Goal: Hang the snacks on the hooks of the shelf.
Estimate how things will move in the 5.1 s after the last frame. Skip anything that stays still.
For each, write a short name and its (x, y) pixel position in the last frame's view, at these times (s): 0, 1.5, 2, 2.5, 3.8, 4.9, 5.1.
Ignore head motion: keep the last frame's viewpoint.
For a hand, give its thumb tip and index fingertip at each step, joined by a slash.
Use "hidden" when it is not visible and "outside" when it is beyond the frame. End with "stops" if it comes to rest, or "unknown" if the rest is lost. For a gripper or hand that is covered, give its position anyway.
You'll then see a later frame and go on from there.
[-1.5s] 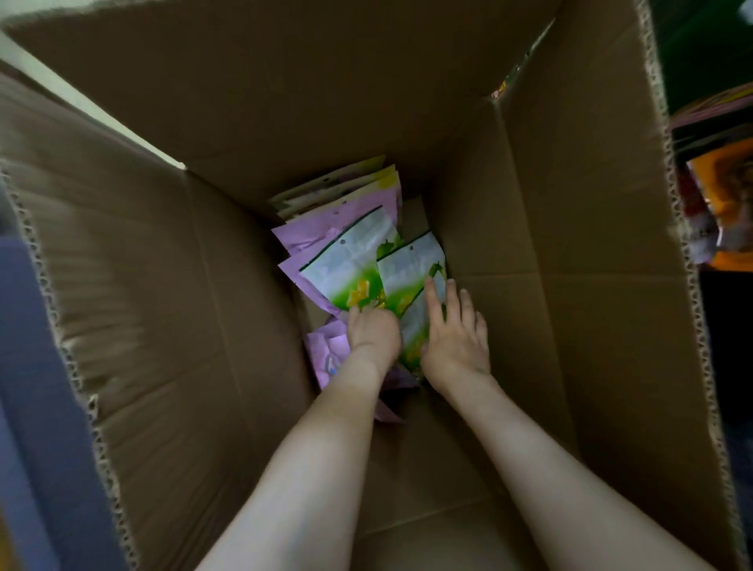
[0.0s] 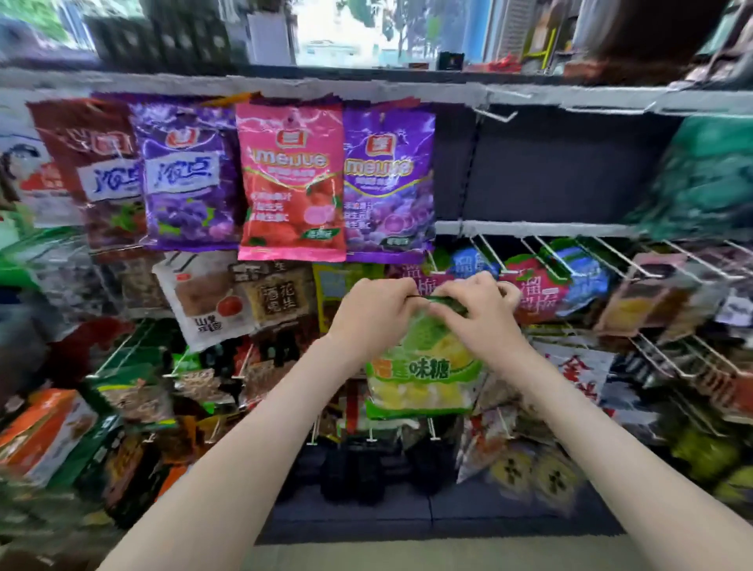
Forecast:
green durian candy bag: (424, 363) (488, 186) (473, 183) (488, 179) stops
left hand: (424, 292)/(412, 298) (493, 101)/(480, 108) (476, 113)/(472, 116) (462, 207)/(457, 179) outside outside outside
right hand: (425, 295)/(427, 295) (509, 103)/(518, 112) (508, 106)/(499, 114) (480, 219)/(468, 186) outside outside outside

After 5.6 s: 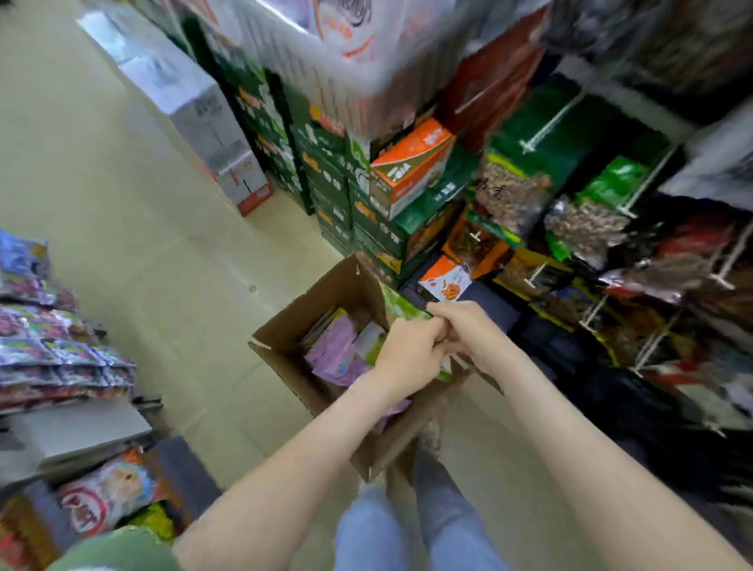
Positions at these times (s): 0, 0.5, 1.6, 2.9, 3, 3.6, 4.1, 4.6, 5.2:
green durian candy bag: (408, 316) outside hidden hidden hidden hidden hidden hidden hidden
left hand: (440, 344)/(437, 347) outside unknown
right hand: (425, 310)/(436, 324) outside unknown

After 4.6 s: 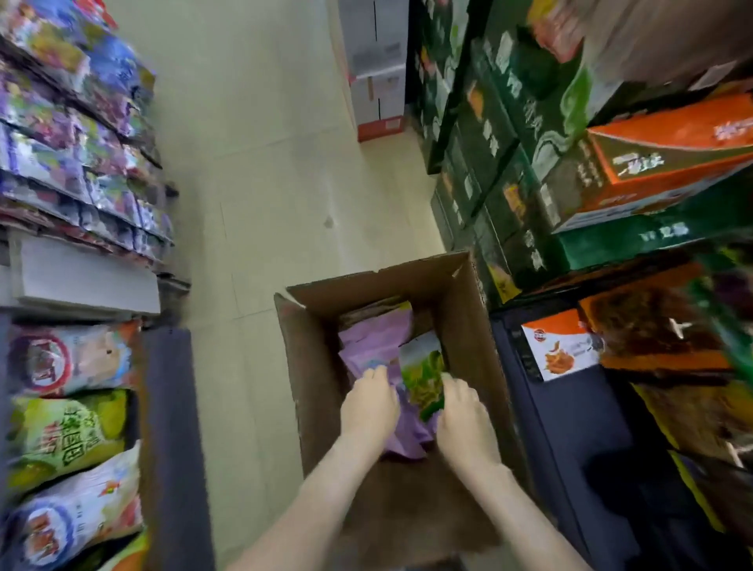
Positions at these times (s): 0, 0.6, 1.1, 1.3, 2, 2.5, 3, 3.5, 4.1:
green durian candy bag: (421, 372) (422, 361) (452, 373) outside hidden hidden hidden hidden hidden
left hand: (390, 385)/(387, 375) (400, 356)/(401, 358) (472, 434)/(471, 437) outside unknown
right hand: (448, 407)/(444, 368) (417, 382)/(425, 355) (476, 400)/(458, 410) outside unknown

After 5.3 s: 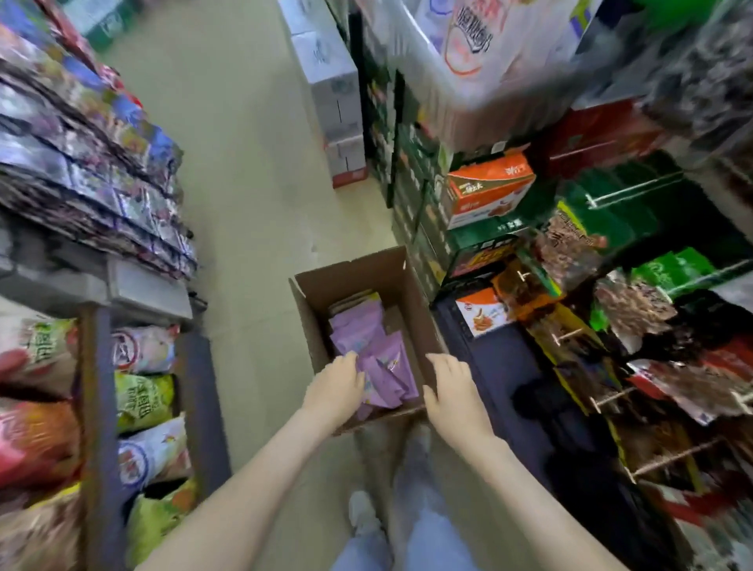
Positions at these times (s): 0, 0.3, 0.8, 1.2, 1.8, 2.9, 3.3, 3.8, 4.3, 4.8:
pink star candy bag: (384, 380) (384, 380) (375, 374) (382, 373) (405, 314) hidden hidden hidden hidden hidden
left hand: (363, 371)/(358, 364) (360, 361)/(355, 357) (360, 392)/(357, 384) (356, 389)/(353, 378) (414, 354)/(414, 336) unknown
right hand: (430, 387)/(429, 357) (407, 366)/(405, 353) (383, 387)/(389, 378) (379, 384)/(381, 380) (419, 334)/(418, 338) unknown

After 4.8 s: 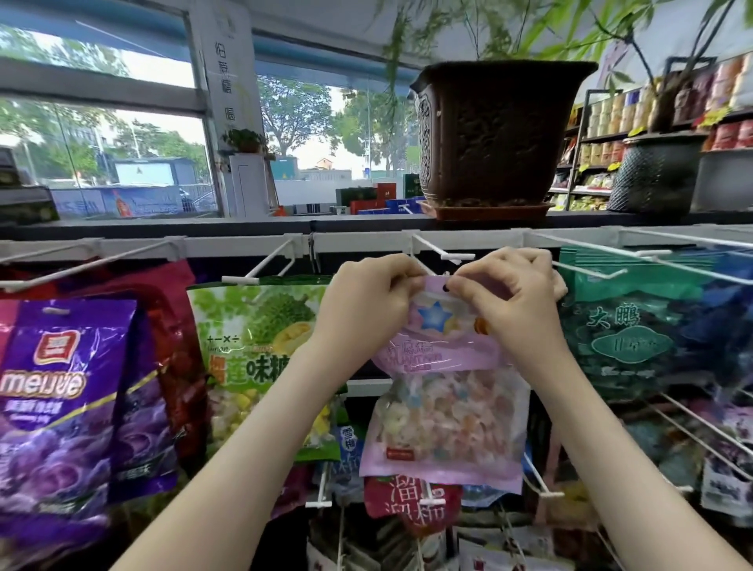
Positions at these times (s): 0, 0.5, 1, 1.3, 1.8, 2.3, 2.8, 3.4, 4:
pink star candy bag: (447, 383) (439, 363) (429, 330) (437, 355) stops
left hand: (416, 278)/(429, 280) (407, 268)/(417, 270) (392, 302)/(388, 264) (341, 460)/(341, 427) outside unknown
right hand: (441, 279)/(448, 280) (442, 259)/(442, 263) (445, 320)/(451, 270) (361, 464)/(351, 414) outside outside outside outside outside

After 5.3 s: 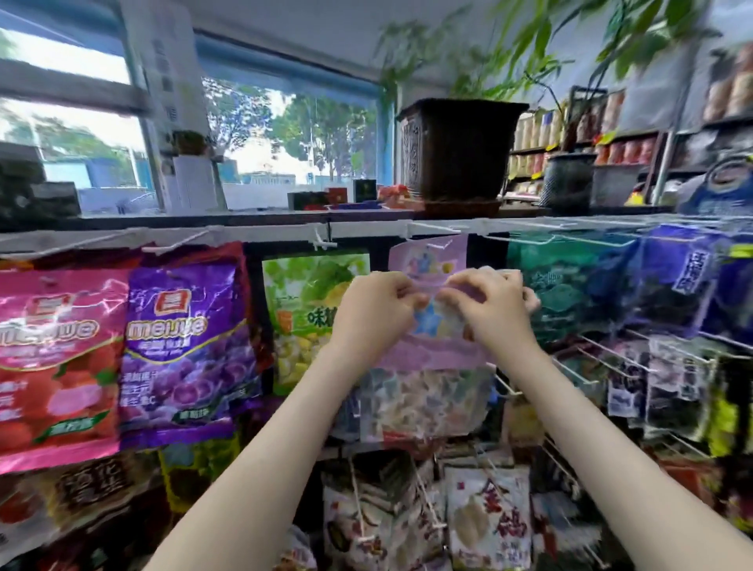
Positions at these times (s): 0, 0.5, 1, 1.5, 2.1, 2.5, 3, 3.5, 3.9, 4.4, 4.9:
pink star candy bag: (426, 367) (440, 296) (432, 303) (431, 303) (425, 297) stops
left hand: (419, 294)/(409, 312) (442, 236)/(434, 245) (425, 240)/(414, 241) (413, 255)/(410, 231) (303, 416)/(300, 388) outside unknown
right hand: (439, 284)/(442, 281) (452, 237)/(458, 235) (443, 236)/(445, 243) (439, 243)/(437, 237) (312, 423)/(305, 385) outside outside outside outside outside outside

